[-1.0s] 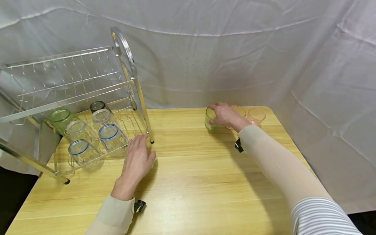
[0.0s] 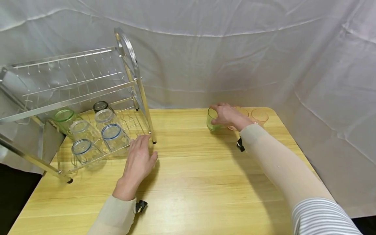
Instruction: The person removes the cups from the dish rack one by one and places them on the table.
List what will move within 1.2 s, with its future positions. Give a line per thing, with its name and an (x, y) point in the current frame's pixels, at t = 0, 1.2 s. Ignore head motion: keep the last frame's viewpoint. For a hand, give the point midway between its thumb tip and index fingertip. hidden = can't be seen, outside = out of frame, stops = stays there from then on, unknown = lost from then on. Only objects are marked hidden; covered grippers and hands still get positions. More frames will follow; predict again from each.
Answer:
left hand: (154, 144) (123, 122)

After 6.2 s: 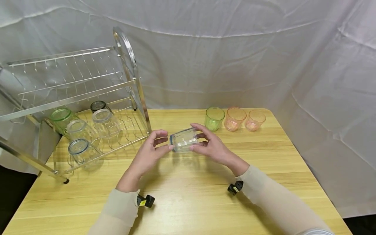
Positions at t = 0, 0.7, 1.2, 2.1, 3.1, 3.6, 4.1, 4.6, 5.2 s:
clear glass with blue base and rim: (184, 140) (192, 127) (190, 114) (190, 120) (190, 121) (190, 121) (190, 121) (190, 121) hidden
left hand: (171, 140) (142, 137) (143, 141) (143, 142) (143, 142) (143, 141) (115, 113) (112, 115) (112, 121)
right hand: (191, 136) (196, 123) (191, 110) (188, 114) stops

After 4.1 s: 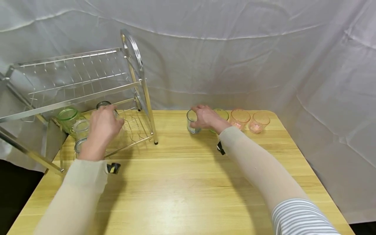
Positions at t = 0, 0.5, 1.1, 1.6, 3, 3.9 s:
colorless clear glass: (113, 125) (114, 127) (115, 126) (115, 126) (116, 123) (138, 132)
left hand: (120, 114) (118, 115) (118, 121) (118, 122) (116, 118) (138, 130)

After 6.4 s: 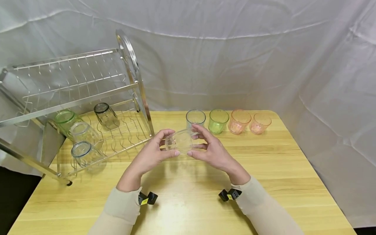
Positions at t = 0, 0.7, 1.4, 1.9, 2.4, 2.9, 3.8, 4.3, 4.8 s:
colorless clear glass: (180, 142) (194, 138) (199, 143) (197, 141) stops
left hand: (178, 141) (144, 136) (146, 146) unknown
right hand: (191, 138) (199, 134) (199, 138) (196, 137) stops

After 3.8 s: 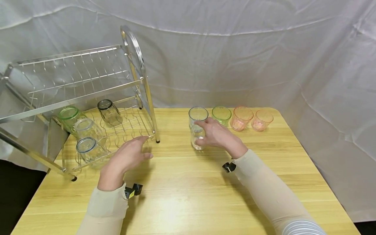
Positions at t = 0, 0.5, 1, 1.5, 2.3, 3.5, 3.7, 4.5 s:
smoky gray glass: (110, 112) (110, 112) (110, 112) (112, 113) (114, 113) (117, 110) (119, 111) (125, 126)
left hand: (151, 144) (151, 144) (144, 128) (126, 102) (115, 103) (115, 106) (117, 107) (125, 120)
right hand: (197, 132) (196, 132) (196, 132) (196, 132) (196, 132) (197, 131) (199, 132) (212, 124)

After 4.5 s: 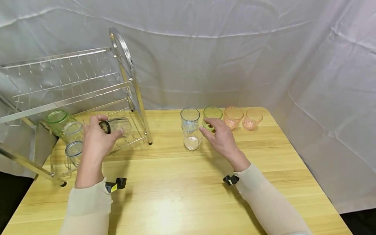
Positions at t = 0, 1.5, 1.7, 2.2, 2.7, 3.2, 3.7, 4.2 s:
smoky gray glass: (116, 127) (164, 140) (171, 140) (185, 139) (188, 138) (188, 137) (200, 128) (220, 126)
left hand: (115, 122) (164, 138) (171, 139) (184, 139) (186, 140) (185, 140) (165, 135) (140, 134)
right hand: (203, 124) (200, 129) (196, 131) (191, 137) (192, 137) (194, 135) (206, 127) (224, 123)

